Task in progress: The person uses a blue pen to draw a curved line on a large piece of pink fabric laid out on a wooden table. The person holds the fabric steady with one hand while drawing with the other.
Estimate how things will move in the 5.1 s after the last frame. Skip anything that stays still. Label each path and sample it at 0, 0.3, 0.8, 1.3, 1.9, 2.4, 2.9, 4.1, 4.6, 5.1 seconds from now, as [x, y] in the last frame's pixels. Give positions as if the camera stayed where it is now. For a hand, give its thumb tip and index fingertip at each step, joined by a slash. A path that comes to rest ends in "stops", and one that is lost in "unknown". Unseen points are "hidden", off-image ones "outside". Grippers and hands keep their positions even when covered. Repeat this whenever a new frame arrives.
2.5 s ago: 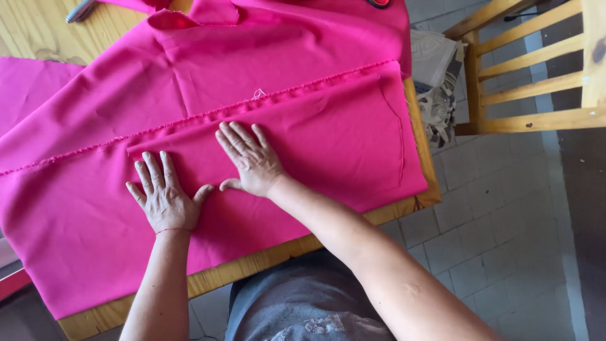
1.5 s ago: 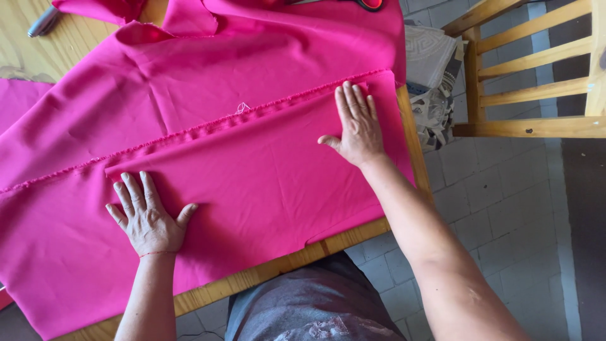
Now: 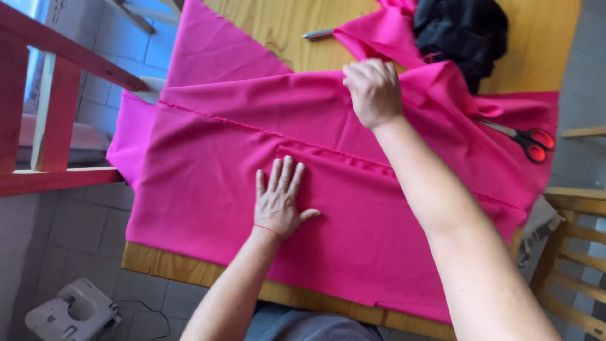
blue and silver pen: [320, 34] [320, 34] [319, 160] [321, 164] [311, 158] [308, 158] [309, 158] [274, 257] stops
left hand: [321, 212]/[300, 165] [325, 214]/[305, 167] [325, 217]/[310, 166] [325, 220]/[305, 164] [333, 213]/[308, 164] [330, 245]/[317, 213] [322, 266]/[306, 227] [309, 240]/[316, 218] [289, 238]/[307, 216] [307, 241]/[316, 219]
right hand: [346, 79]/[350, 80] [336, 32]/[338, 31] [299, 172]/[298, 164] [312, 171]/[304, 164] [301, 166]/[295, 161] [310, 166]/[295, 164] [311, 166]/[295, 164] [264, 260]/[259, 255] stops

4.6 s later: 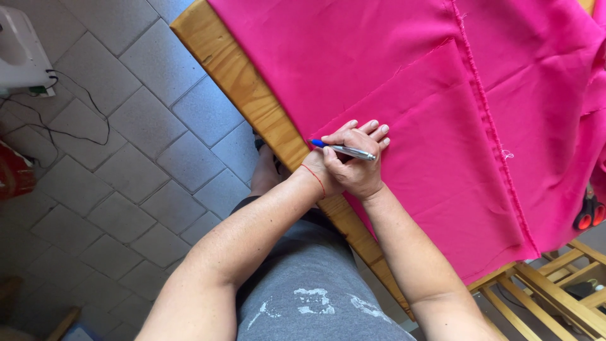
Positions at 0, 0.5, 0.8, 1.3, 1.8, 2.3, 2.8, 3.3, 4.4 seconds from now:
blue and silver pen: [343, 150] [345, 149] [343, 148] [355, 146] [350, 146] [351, 146] [352, 145] [354, 145] [365, 137]
left hand: [348, 139]/[379, 130] [353, 154]/[380, 139] [358, 161]/[383, 143] [357, 158]/[381, 144] [359, 159]/[379, 143] [361, 161]/[378, 144] [363, 164]/[375, 145] [365, 167]/[373, 146] [369, 172]/[370, 150]
right hand: [332, 144]/[331, 137] [332, 144]/[331, 138] [332, 143]/[332, 136] [341, 140]/[340, 133] [335, 141]/[335, 136] [336, 140]/[337, 135] [339, 138]/[340, 134] [340, 138]/[341, 133] [351, 133]/[351, 125]

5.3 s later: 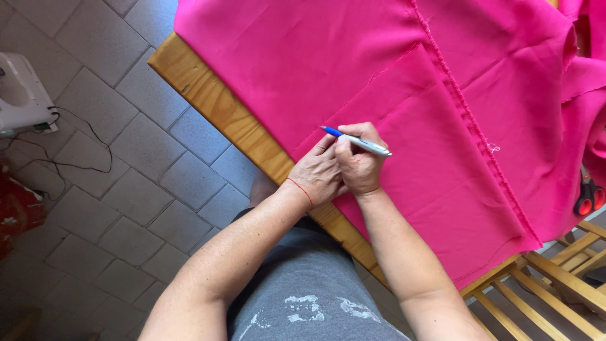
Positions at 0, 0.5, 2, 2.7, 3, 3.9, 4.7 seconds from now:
blue and silver pen: [356, 141] [354, 137] [361, 128] [366, 124] [382, 116] [372, 118] [378, 113]
right hand: [344, 135]/[342, 127] [340, 133]/[339, 127] [347, 126]/[346, 118] [354, 119]/[353, 112] [369, 110]/[368, 105] [359, 114]/[358, 109] [364, 109]/[364, 103]

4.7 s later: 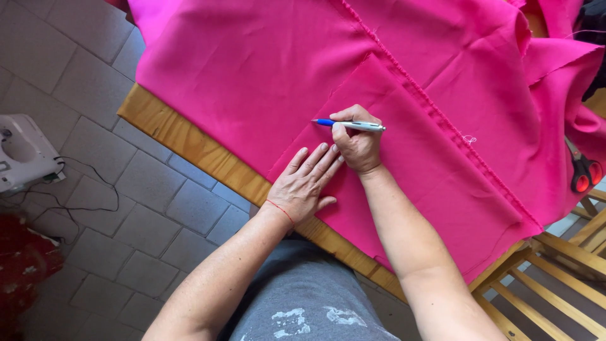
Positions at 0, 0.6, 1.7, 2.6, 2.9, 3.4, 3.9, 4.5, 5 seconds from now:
blue and silver pen: [348, 124] [351, 123] [353, 118] [364, 110] [360, 112] [362, 109] [367, 105] stops
right hand: [334, 123]/[334, 116] [337, 119]/[336, 114] [340, 115]/[339, 110] [352, 104]/[352, 100] [347, 106]/[347, 102] [350, 104]/[350, 100] [355, 100]/[354, 96] stops

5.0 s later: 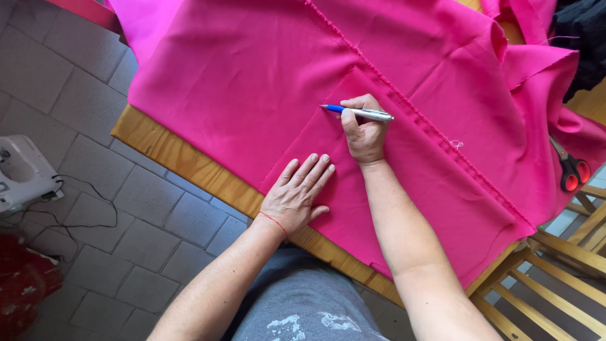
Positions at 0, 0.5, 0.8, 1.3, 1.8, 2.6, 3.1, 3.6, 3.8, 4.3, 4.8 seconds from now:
blue and silver pen: [357, 112] [361, 110] [366, 104] [365, 104] [365, 103] [367, 99] [372, 97] [376, 92] [374, 93] [377, 90] [384, 86]
right hand: [346, 107]/[345, 104] [349, 103]/[348, 100] [353, 99]/[351, 95] [352, 99]/[351, 95] [356, 97]/[354, 93] [356, 94]/[354, 90] [360, 91]/[359, 87] [365, 86]/[363, 82] [362, 87]/[360, 84] [365, 84]/[363, 81] [372, 80]/[370, 77]

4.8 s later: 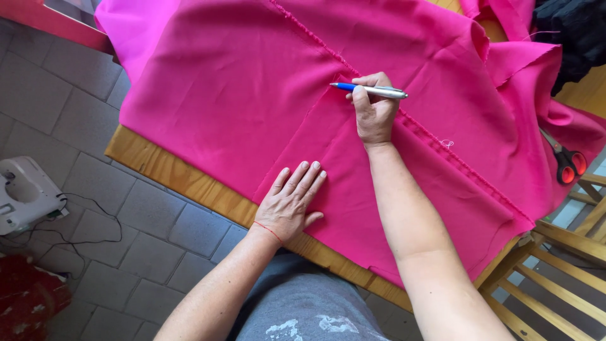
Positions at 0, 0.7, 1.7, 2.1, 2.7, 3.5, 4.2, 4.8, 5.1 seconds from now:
blue and silver pen: [369, 90] [366, 90] [371, 88] [369, 87] [370, 86] [371, 86] [371, 86] [374, 184] [387, 218]
right hand: [357, 85]/[355, 82] [355, 86]/[353, 83] [359, 82]/[357, 78] [358, 81]/[356, 78] [361, 79]/[359, 77] [362, 79]/[360, 77] [363, 79]/[361, 76] [350, 184]/[363, 165] [357, 217]/[386, 199]

